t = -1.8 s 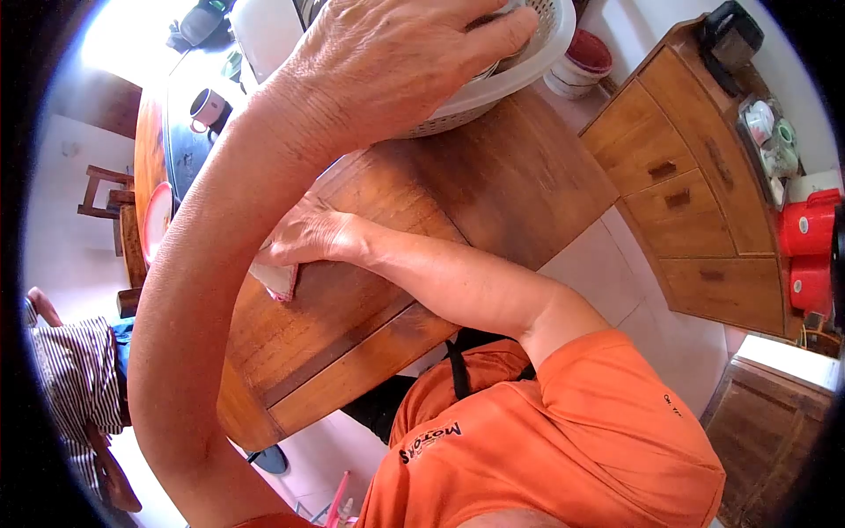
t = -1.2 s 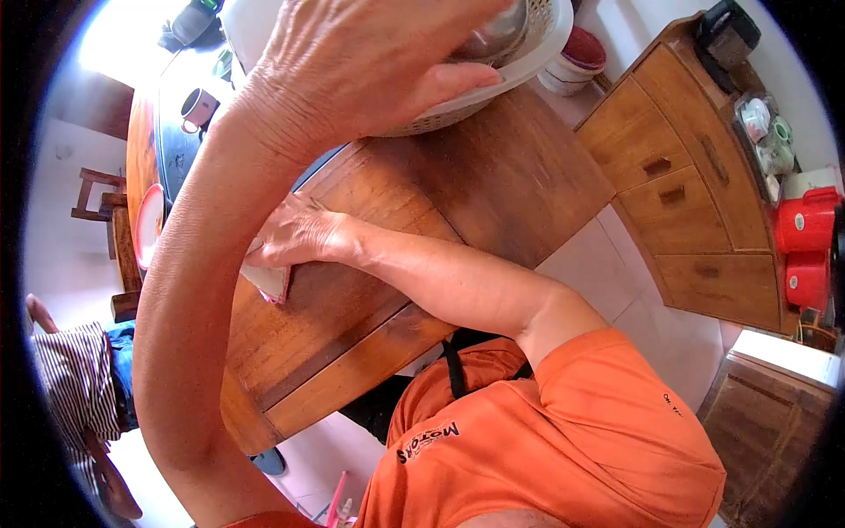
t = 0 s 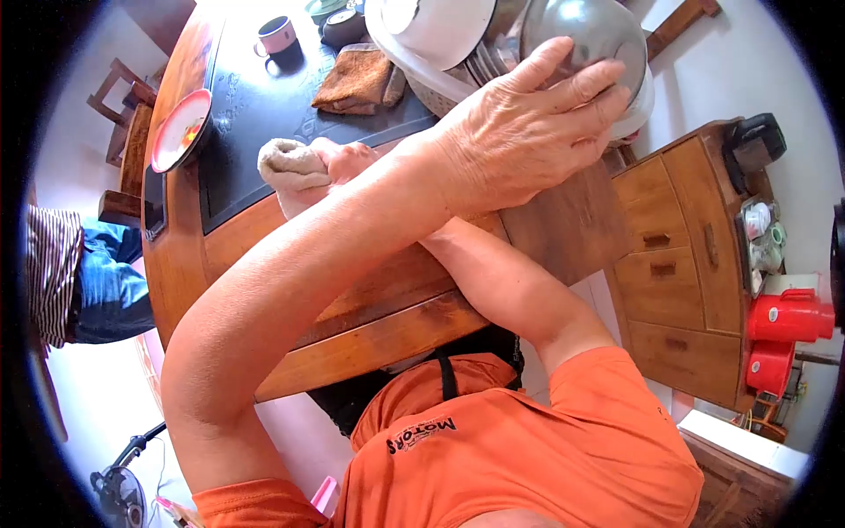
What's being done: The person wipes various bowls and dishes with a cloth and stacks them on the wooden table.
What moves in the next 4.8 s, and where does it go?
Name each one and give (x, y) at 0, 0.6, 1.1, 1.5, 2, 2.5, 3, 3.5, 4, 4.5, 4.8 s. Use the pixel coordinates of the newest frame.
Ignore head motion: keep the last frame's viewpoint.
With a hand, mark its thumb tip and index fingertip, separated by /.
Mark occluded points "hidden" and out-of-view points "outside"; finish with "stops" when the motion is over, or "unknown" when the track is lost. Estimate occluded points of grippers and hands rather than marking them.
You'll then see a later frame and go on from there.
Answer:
beige cloth with pink edging: (293, 172) (292, 166) (282, 153) (304, 190) (333, 235) (324, 236) (275, 157) (296, 179) (301, 188) stops
stainless steel bowl: (585, 50) (582, 24) (620, 71) (645, 82) hidden hidden hidden (627, 61) stops
left hand: (553, 148)/(594, 126) (602, 108)/(627, 83) (603, 111)/(666, 56) (620, 96)/(668, 50) (629, 93)/(675, 59) (637, 102)/(672, 61) (642, 114)/(681, 74) (613, 174)/(633, 153) (191, 150)/(157, 130) (198, 143)/(190, 141) (197, 137)/(188, 145)
right hand: (312, 187)/(319, 173) (304, 173)/(309, 165) (333, 166)/(312, 143) (329, 181)/(312, 144) (315, 197)/(299, 178) (305, 196)/(296, 176) (304, 191)/(289, 160) (293, 189)/(298, 156) (287, 190)/(304, 160) stops

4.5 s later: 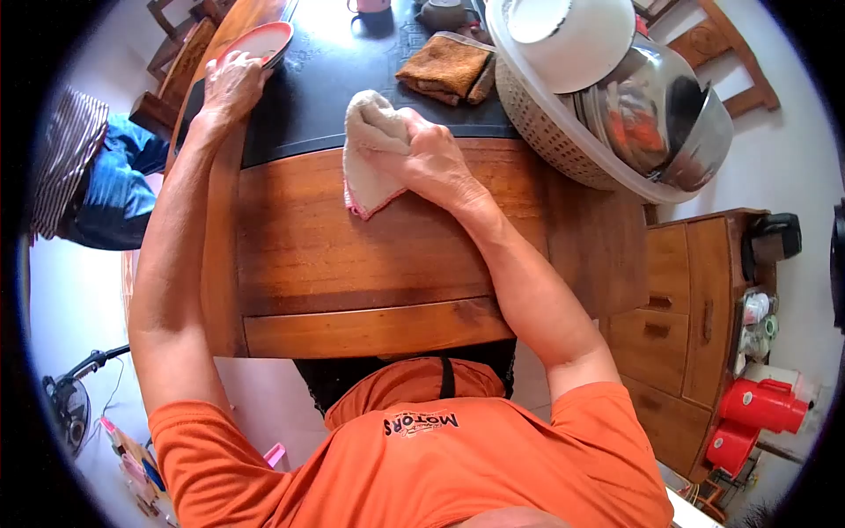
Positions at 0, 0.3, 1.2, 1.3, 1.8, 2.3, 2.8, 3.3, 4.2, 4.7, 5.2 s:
white enamel bowl with red rim and flower pattern: (260, 46) (259, 49) (305, 136) (312, 145) (333, 166) (338, 166) (335, 129) (321, 151) (305, 135) (305, 140) (320, 159)
beige cloth with pink edging: (374, 149) (372, 151) (393, 132) (405, 127) (413, 128) (385, 111) (280, 206) (405, 127) (332, 203) (317, 235) (359, 165)
left hand: (264, 73)/(254, 69) (267, 66)/(254, 71) (253, 122)/(287, 116) (245, 121)/(287, 108) (278, 124)/(306, 123) (293, 118)/(318, 121) (282, 114)/(317, 109) (248, 112)/(300, 95) (233, 122)/(305, 100) (242, 118)/(298, 97) (264, 119)/(313, 110)
right hand: (359, 149)/(383, 127) (360, 152)/(382, 130) (381, 119)/(387, 107) (394, 108)/(395, 105) (393, 114)/(406, 101) (359, 91)/(375, 81) (297, 214)/(277, 189) (397, 98)/(398, 93) (323, 213)/(315, 178) (322, 233)/(295, 201) (347, 151)/(364, 82)

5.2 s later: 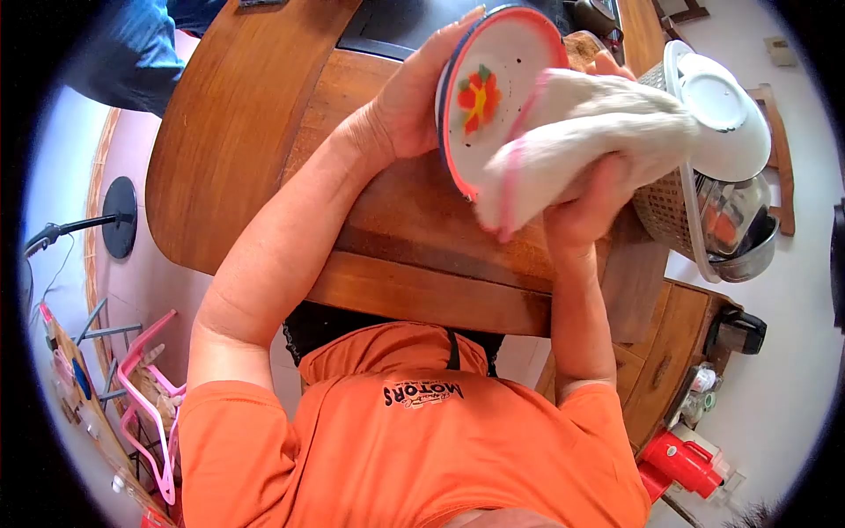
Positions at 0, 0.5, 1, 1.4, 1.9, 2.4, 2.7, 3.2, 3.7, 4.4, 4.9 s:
white enamel bowl with red rim and flower pattern: (499, 95) (495, 145) (488, 88) (501, 116) (490, 90) (487, 100) (505, 107) (495, 87) (475, 67) (479, 80) (509, 106)
beige cloth with pink edging: (581, 143) (531, 116) (508, 81) (483, 115) (490, 126) (524, 109) (487, 118) (445, 142) (463, 120) (548, 110) (550, 104)
left hand: (467, 10)/(524, 43) (522, 53)/(566, 87) (443, 4)/(516, 17) (449, 57)/(485, 60) (452, 12)/(516, 34) (453, 11)/(512, 21) (463, 22)/(511, 31) (447, 30)/(482, 23) (440, 15)/(472, 15) outside/(511, 17) (457, 36)/(506, 59)
right hand: (624, 141)/(607, 67) (507, 107)/(565, 51) (493, 126)/(529, 66) (482, 144)/(475, 105) (505, 124)/(506, 86) (538, 110)/(562, 72) (491, 137)/(494, 84) (438, 179)/(445, 122) (470, 168)/(459, 116) (542, 129)/(573, 79) (547, 101)/(590, 68)

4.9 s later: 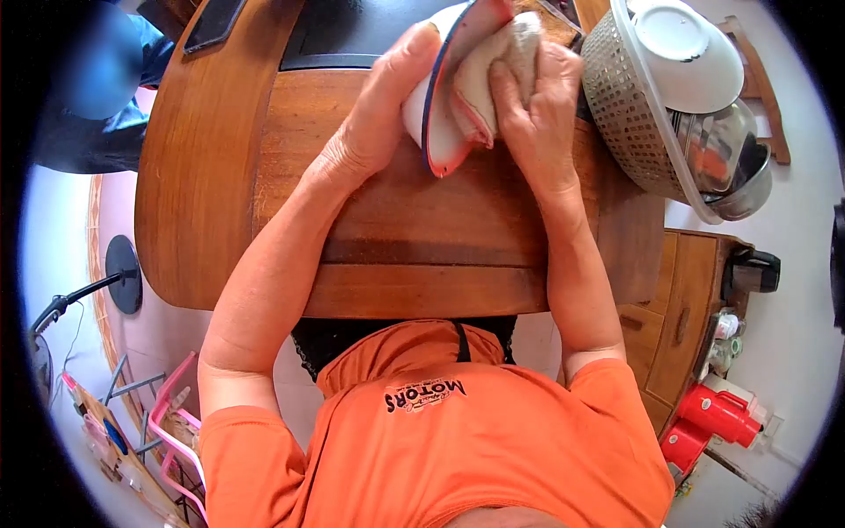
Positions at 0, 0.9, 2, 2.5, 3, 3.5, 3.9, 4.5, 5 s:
white enamel bowl with red rim and flower pattern: (452, 84) (426, 75) (455, 98) (454, 44) (523, 61) (471, 94) (468, 90) (413, 57) (474, 129)
beige cloth with pink edging: (494, 73) (484, 81) (510, 79) (497, 82) outside (528, 69) (512, 81) (519, 75) (497, 80)
left hand: (379, 30)/(440, 39) (327, 19)/(413, 21) (443, 90)/(456, 52) (420, 58)/outside (507, 178)/(479, 16) (438, 33)/(478, 47) (461, 54)/(470, 29) outside (452, 34)/(507, 63)
right hand: (490, 70)/(526, 26) (458, 84)/(509, 38) (490, 65)/(525, 44) (504, 60)/(476, 62) (520, 62)/(501, 50) (507, 67)/(537, 36) (498, 62)/(501, 50) (512, 65)/(537, 38) (486, 94)/(518, 46)

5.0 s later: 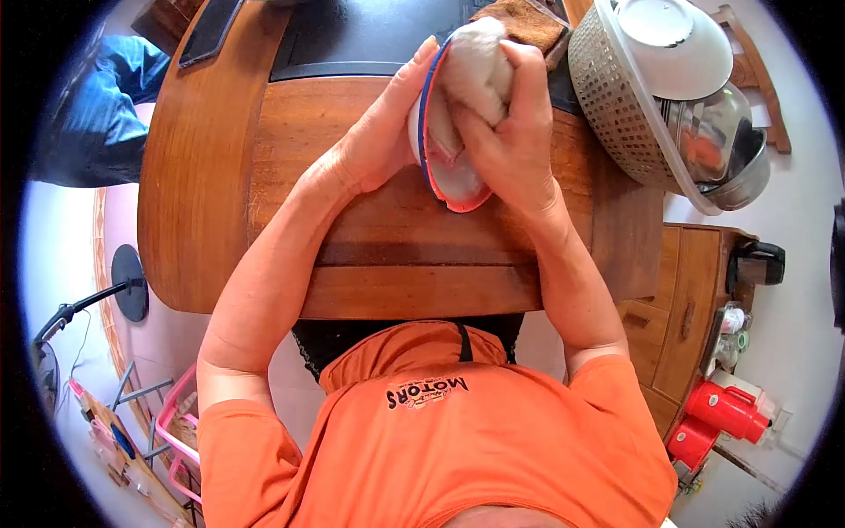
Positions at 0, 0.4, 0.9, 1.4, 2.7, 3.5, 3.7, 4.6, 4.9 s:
white enamel bowl with red rim and flower pattern: (452, 129) (406, 65) (397, 52) (334, 24) (667, 26) (707, 52) (696, 58) (706, 64) (670, 37)
beige cloth with pink edging: (473, 79) (423, 115) (468, 62) (424, 70) (406, 73) (406, 73) (402, 75) (404, 83) (401, 87)
left hand: (421, 37)/(483, 61) (324, 17)/(397, 19) (318, 16)/(384, 7) (271, 17)/outside unknown
right hand: (464, 93)/(491, 43) (434, 131)/(410, 115) (477, 79)/(482, 45) (469, 76)/(468, 42) (468, 77)/(471, 50) (465, 77)/(468, 49) (459, 78)/(468, 53) (463, 77)/(472, 57) (456, 79)/(482, 39)

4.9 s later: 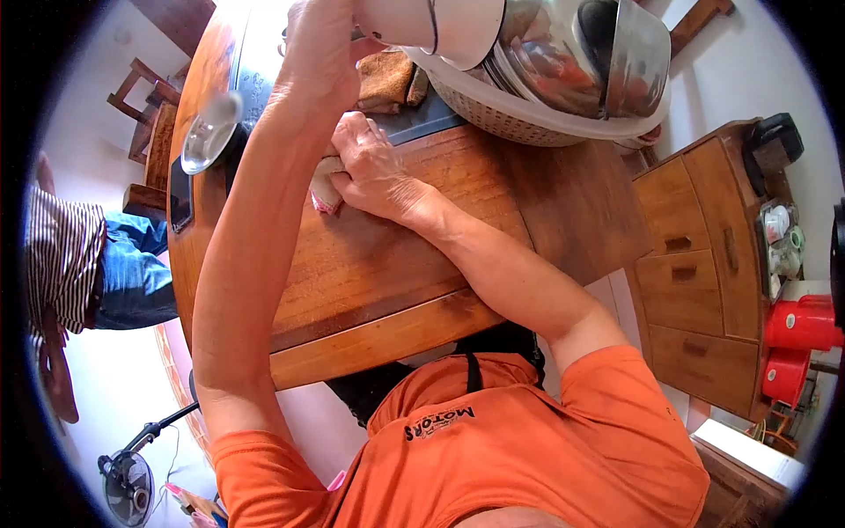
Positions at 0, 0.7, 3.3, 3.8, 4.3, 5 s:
white enamel bowl with red rim and flower pattern: (396, 21) (370, 17) hidden hidden (506, 34) (485, 12)
beige cloth with pink edging: (325, 182) (326, 175) (347, 146) stops
stainless steel bowl: (638, 61) (638, 61) hidden hidden (637, 80) (635, 69)
right hand: (325, 173)/(321, 134) (330, 152)/(329, 125) unknown

